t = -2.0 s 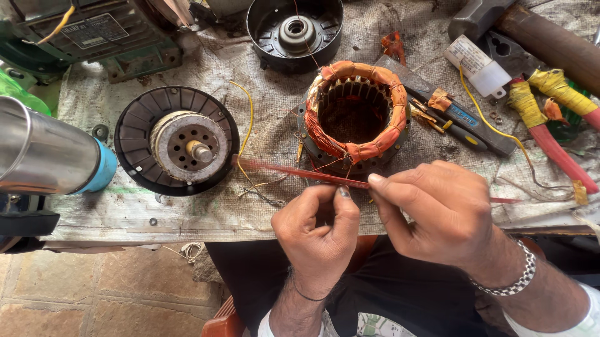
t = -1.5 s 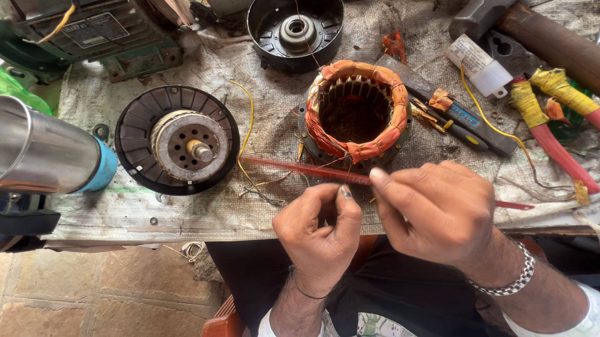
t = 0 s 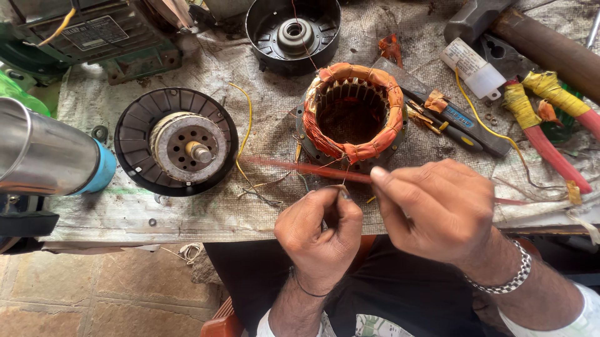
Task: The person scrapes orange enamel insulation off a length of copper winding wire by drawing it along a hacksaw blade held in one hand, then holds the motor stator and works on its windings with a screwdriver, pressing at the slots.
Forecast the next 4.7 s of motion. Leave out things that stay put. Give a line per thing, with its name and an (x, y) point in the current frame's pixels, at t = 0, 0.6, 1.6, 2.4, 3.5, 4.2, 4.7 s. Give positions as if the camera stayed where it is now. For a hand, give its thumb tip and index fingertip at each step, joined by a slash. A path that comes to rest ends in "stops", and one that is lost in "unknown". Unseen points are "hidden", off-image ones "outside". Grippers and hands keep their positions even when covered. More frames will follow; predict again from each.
red hacksaw blade: (370, 179) (366, 183) (369, 176) (375, 168) (365, 174) stops

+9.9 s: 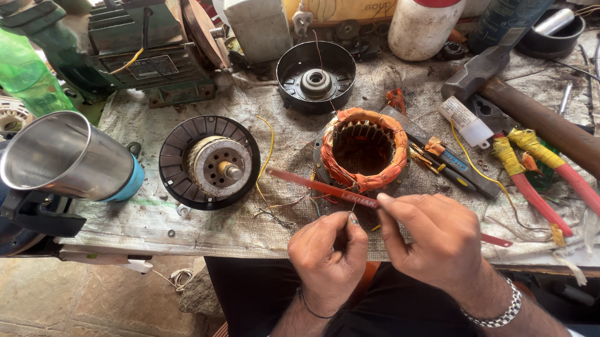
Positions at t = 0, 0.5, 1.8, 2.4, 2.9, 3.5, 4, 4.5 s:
red hacksaw blade: (381, 205) (377, 208) (376, 215) (381, 210) (383, 209) (393, 199) (392, 200) (382, 201)
left hand: (353, 218)/(350, 219) (353, 217)/(350, 218) (355, 218)/(350, 220) (354, 219)/(349, 221) (354, 220)/(349, 222) (367, 216)/(341, 206) (353, 206)/(349, 197) (346, 209)/(345, 212)
right hand: (382, 212)/(383, 201) (381, 215)/(381, 202) (381, 217)/(381, 210) (385, 216)/(386, 210) (388, 213)/(391, 207) (401, 200)/(409, 196) (401, 202)/(407, 195) (388, 205)/(393, 199)

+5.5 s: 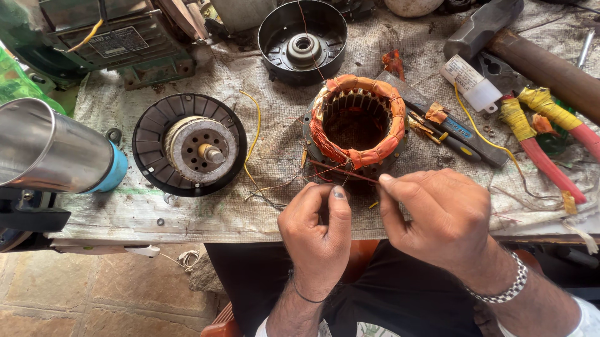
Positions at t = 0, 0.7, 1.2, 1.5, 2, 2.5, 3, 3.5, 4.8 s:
red hacksaw blade: (377, 182) (363, 173) (336, 172) (340, 173) (339, 182) (352, 172) (327, 177) (316, 147) (303, 150)
right hand: (383, 185)/(387, 182) (394, 191)/(394, 180) (383, 190)/(374, 172) (386, 201)/(370, 181) (384, 208)/(372, 193) (385, 201)/(376, 186) (375, 213)/(371, 198) (366, 197)/(368, 175) (361, 202)/(354, 186)

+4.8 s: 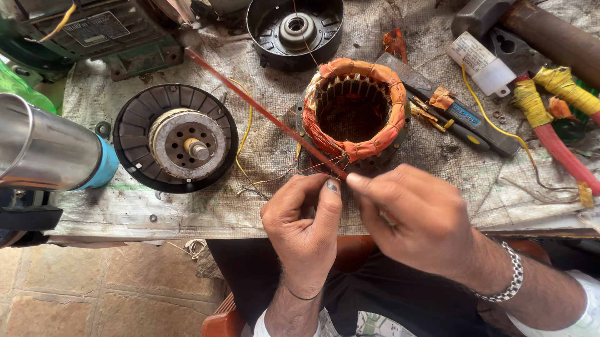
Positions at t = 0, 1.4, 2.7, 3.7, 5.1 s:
red hacksaw blade: (300, 139) (299, 147) (310, 141) (311, 137) (312, 143)
left hand: (333, 181)/(335, 182) (332, 191)/(333, 197) (333, 192)/(333, 198) stops

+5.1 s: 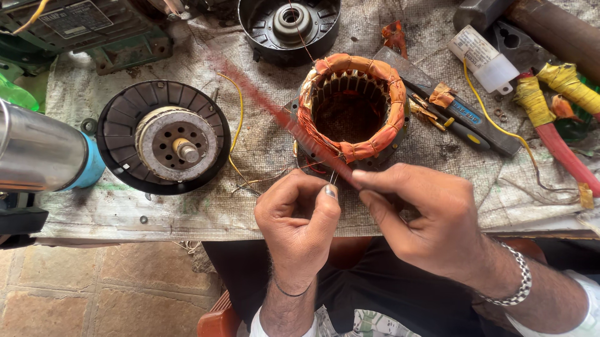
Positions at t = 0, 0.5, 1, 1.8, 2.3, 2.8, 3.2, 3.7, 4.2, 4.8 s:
red hacksaw blade: (309, 139) (311, 122) (335, 121) (347, 110) (387, 107) (363, 112) (369, 108) (360, 111) (376, 108) (334, 113)
thin copper winding wire: (334, 178) (333, 188) (340, 187) (293, 205) (348, 200) (356, 201) (353, 200) (356, 197) hidden hidden
left hand: (330, 190)/(330, 199) (329, 200)/(324, 210) (326, 201)/(325, 211) (286, 208)/(286, 208) (350, 207)/(340, 202) (348, 205)/(341, 200) (335, 206)/(329, 203) (346, 200)/(335, 189) (318, 187)/(303, 176) (337, 178)/(335, 162)
right hand: (366, 198)/(359, 178) (372, 196)/(374, 176) (380, 189)/(387, 164) (382, 187)/(397, 164) (379, 184)/(380, 163) (369, 199)/(368, 182) (374, 190)/(378, 181) (372, 195)/(376, 184) (380, 184)/(397, 161) (372, 190)/(396, 159)

